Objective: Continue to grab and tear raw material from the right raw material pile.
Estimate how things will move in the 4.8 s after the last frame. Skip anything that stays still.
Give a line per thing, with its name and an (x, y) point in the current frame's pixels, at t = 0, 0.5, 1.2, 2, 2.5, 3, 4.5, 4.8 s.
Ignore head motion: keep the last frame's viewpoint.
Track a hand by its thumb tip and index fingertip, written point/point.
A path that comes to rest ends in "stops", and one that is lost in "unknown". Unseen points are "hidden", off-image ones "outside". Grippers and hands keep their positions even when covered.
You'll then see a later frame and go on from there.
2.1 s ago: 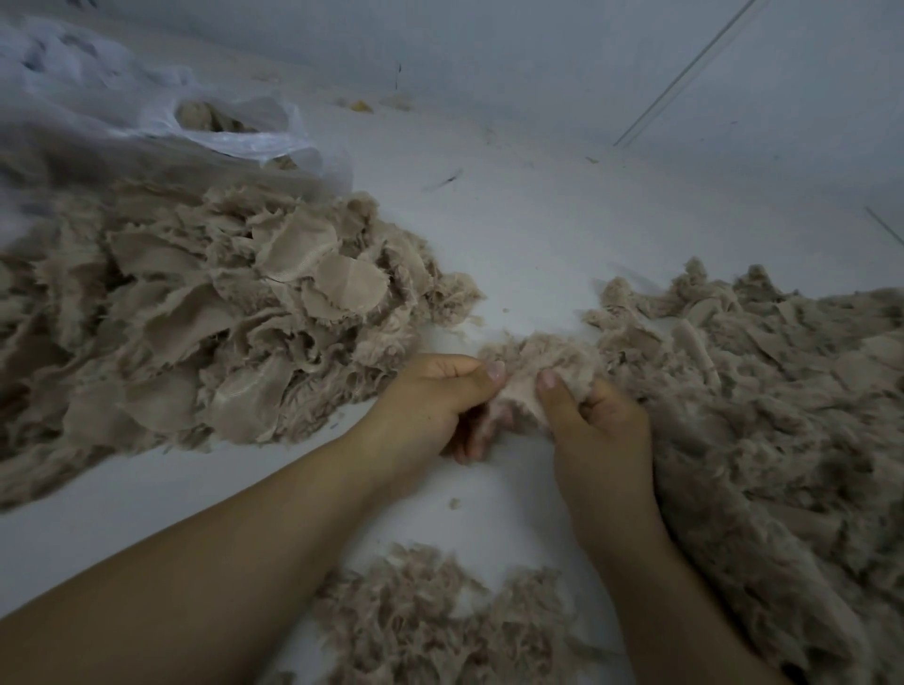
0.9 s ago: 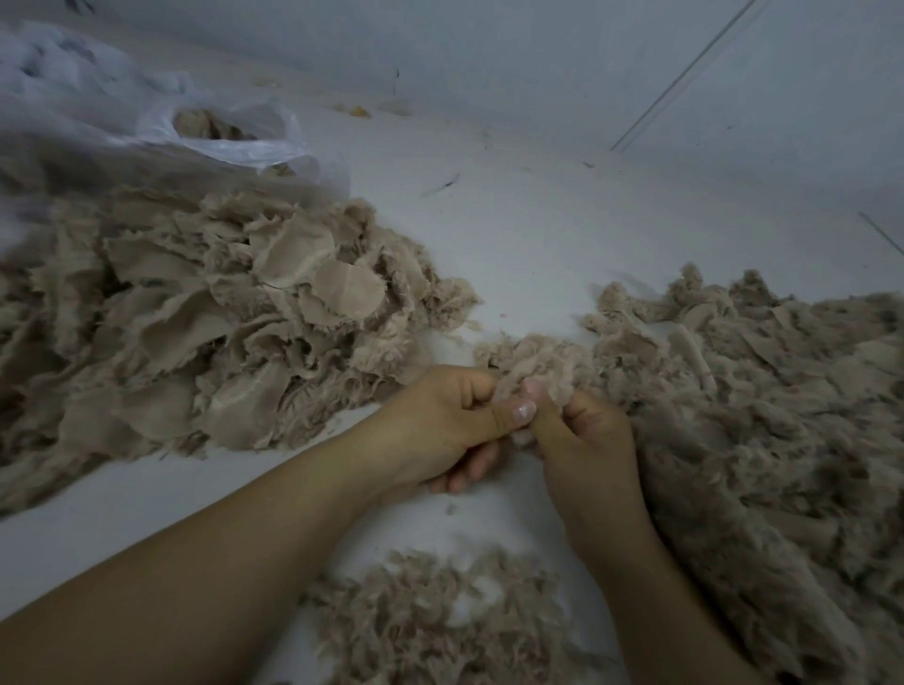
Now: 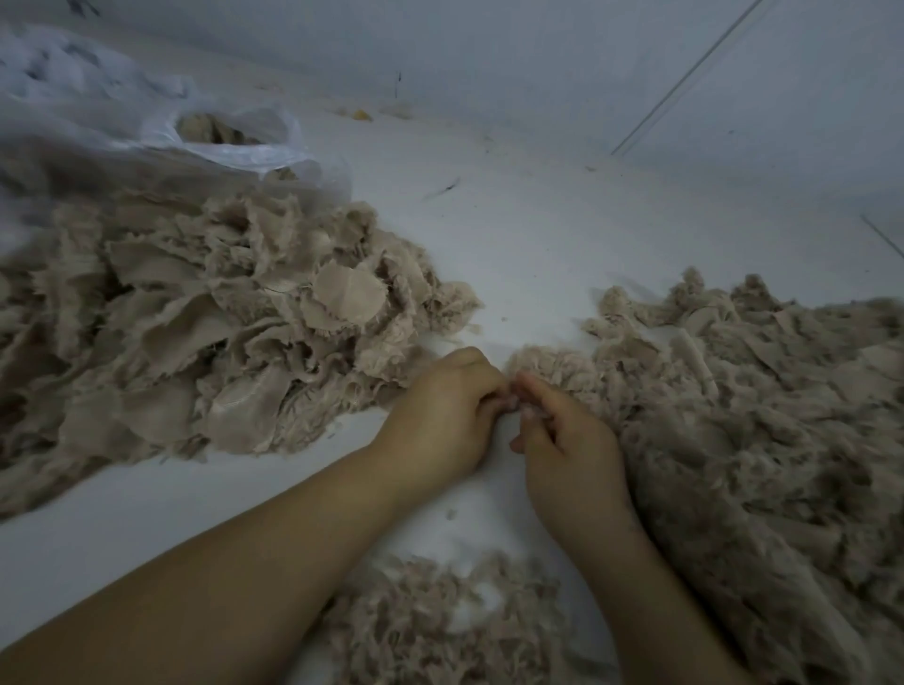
beige frayed material piece: (520, 395) (529, 409) (524, 403) (514, 403) (497, 430) (530, 415) (387, 233) (342, 229)
left hand: (498, 391)/(504, 400) (510, 394)/(513, 407) (524, 418)/(525, 422) (483, 381)/(487, 392) (499, 367)/(503, 369) (444, 340)/(453, 341) (470, 315)/(465, 284) (527, 407)/(547, 368)
right hand: (528, 404)/(521, 364) (523, 411)/(500, 373) (543, 378)/(517, 404) (550, 391)/(531, 406) (510, 393)/(504, 426) (553, 379)/(537, 420) (569, 376)/(538, 392) (570, 381)/(539, 382)

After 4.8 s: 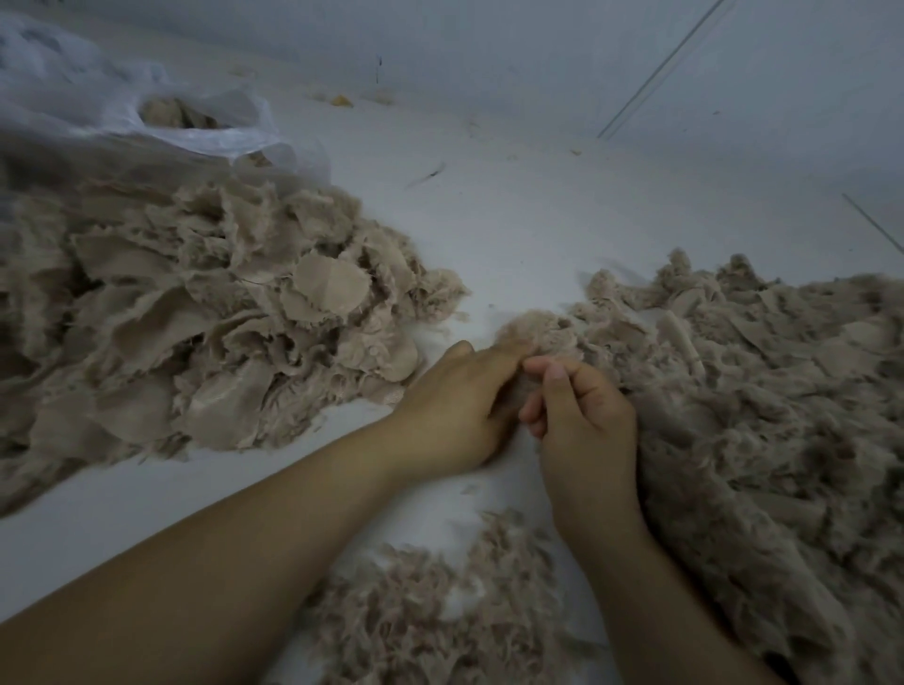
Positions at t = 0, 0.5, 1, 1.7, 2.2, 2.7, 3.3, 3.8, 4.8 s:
beige frayed material piece: (506, 390) (492, 399) (488, 395) (491, 362) (491, 370) (498, 387) (483, 435) (516, 384) (515, 390)
left hand: (515, 393)/(534, 354) (500, 388)/(497, 397) (478, 396)/(501, 366) (470, 336)/(493, 338) (476, 344)/(493, 326) (476, 353)/(493, 362) (492, 374)/(491, 385) (476, 329)/(481, 335) (540, 467)/(471, 488)
right hand: (557, 366)/(526, 368) (522, 381)/(494, 367) (512, 382)/(525, 416) (552, 372)/(565, 419) (528, 380)/(524, 370) (508, 374)/(494, 413) (484, 394)/(475, 422) (542, 363)/(522, 379) (536, 375)/(541, 392)

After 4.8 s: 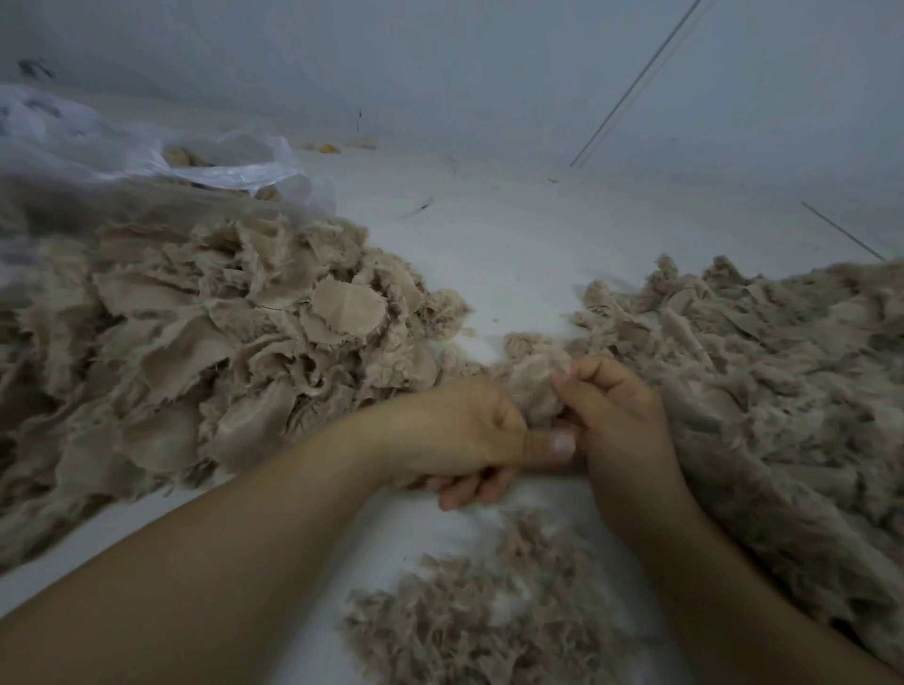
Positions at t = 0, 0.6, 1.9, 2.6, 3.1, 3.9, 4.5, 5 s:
beige frayed material piece: (537, 388) (335, 239) hidden hidden hidden hidden hidden hidden
beige frayed material piece: hidden (501, 382) (487, 332) (531, 387) (518, 392) (544, 377) (550, 375) (344, 236)
left hand: (572, 459)/(505, 489) (470, 357)/(472, 322) (478, 329)/(457, 357) (492, 369)/(525, 347) (483, 351)/(490, 358) (548, 416)/(524, 431) (560, 398)/(522, 440) (516, 408)/(508, 402)
right hand: (553, 376)/(561, 390) (564, 365)/(535, 365) (549, 380)/(552, 419) (543, 369)/(532, 388) (538, 372)/(533, 396) (555, 362)/(549, 405) (548, 364)/(543, 400) (566, 364)/(541, 357)

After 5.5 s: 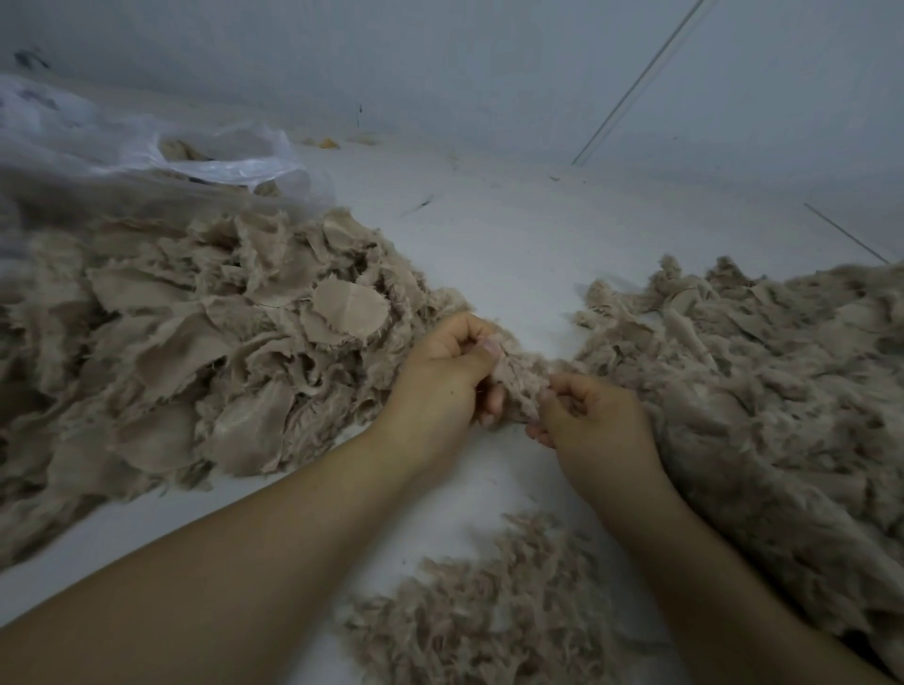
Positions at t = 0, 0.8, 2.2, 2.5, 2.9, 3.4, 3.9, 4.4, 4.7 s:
beige frayed material piece: (517, 381) (528, 395) (477, 298) hidden hidden hidden hidden hidden hidden
beige frayed material piece: hidden hidden (518, 399) (530, 398) (534, 393) (527, 373) (550, 378) (529, 406) (525, 399)
left hand: (489, 344)/(492, 355) (529, 350)/(517, 374) (456, 291)/(473, 312) (531, 410)/(519, 400) (517, 372)/(519, 388) (496, 343)/(507, 354) (528, 385)/(530, 393) (537, 361)/(524, 366) (510, 352)/(516, 376)
right hand: (544, 384)/(535, 390) (539, 375)/(534, 406) (573, 358)/(544, 377) (576, 364)/(548, 361) (567, 369)/(530, 375) (565, 381)/(544, 374) (561, 360)/(533, 403) (529, 377)/(544, 434) (539, 363)/(533, 424)

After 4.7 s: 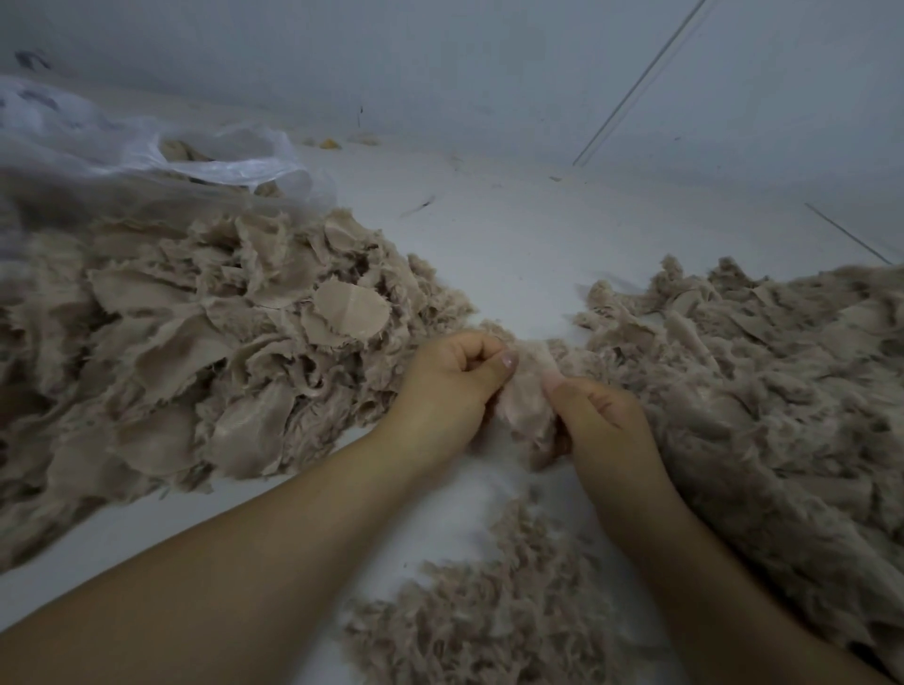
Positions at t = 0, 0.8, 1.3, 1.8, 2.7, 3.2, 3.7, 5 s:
beige frayed material piece: (527, 401) (567, 364) (552, 383) (550, 406) hidden hidden hidden hidden
left hand: (511, 354)/(518, 378) (563, 420)/(541, 427) (574, 473)/(538, 454) (553, 414)/(529, 445) (517, 385)/(540, 375) (526, 360)/(535, 375) (525, 352)/(529, 370) (516, 357)/(529, 377)
right hand: (540, 365)/(535, 426) (577, 353)/(533, 385) (555, 364)/(546, 411) (568, 369)/(546, 392) (533, 411)/(516, 361) (557, 380)/(540, 401) (536, 377)/(528, 380) (538, 375)/(553, 371)

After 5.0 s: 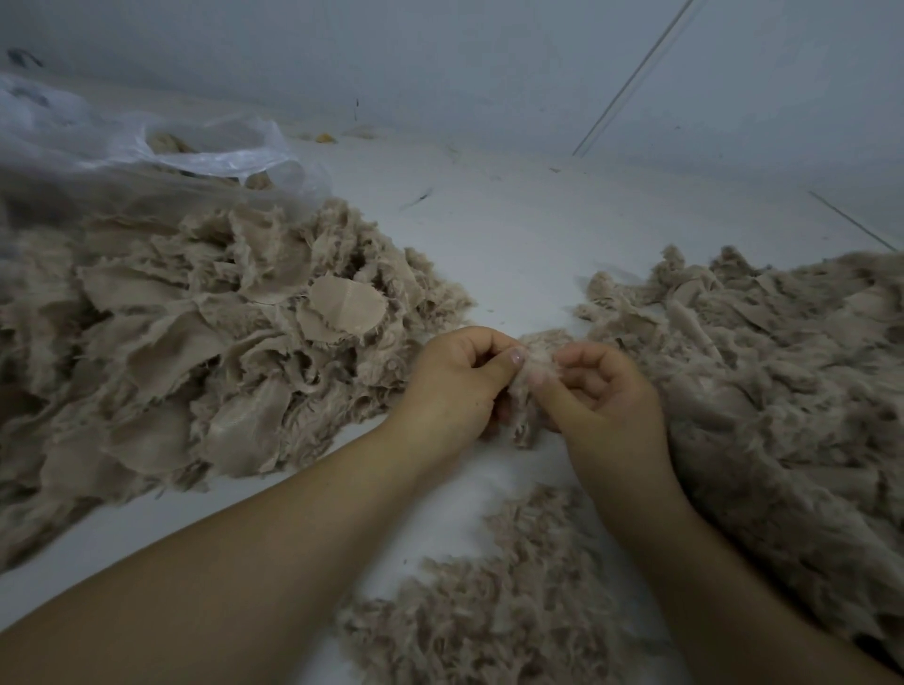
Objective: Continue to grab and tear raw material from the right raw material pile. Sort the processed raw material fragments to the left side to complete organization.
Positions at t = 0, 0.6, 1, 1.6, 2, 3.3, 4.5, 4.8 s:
beige frayed material piece: (531, 381) (524, 380) (441, 275) hidden hidden hidden hidden hidden
beige frayed material piece: hidden hidden (543, 351) (533, 389) (529, 378) (512, 348) (533, 381) (483, 295)
left hand: (515, 350)/(528, 370) (495, 342)/(508, 361) (452, 285)/(462, 281) (516, 378)/(529, 387) (546, 389)/(539, 373) (503, 328)/(506, 350) (534, 367)/(511, 390) (489, 309)/(493, 324)
right hand: (538, 368)/(553, 364) (558, 367)/(555, 360) (562, 368)/(557, 363) (555, 391)/(518, 368) (554, 375)/(542, 369) (518, 381)/(502, 380) (559, 361)/(542, 390) (583, 354)/(560, 377)

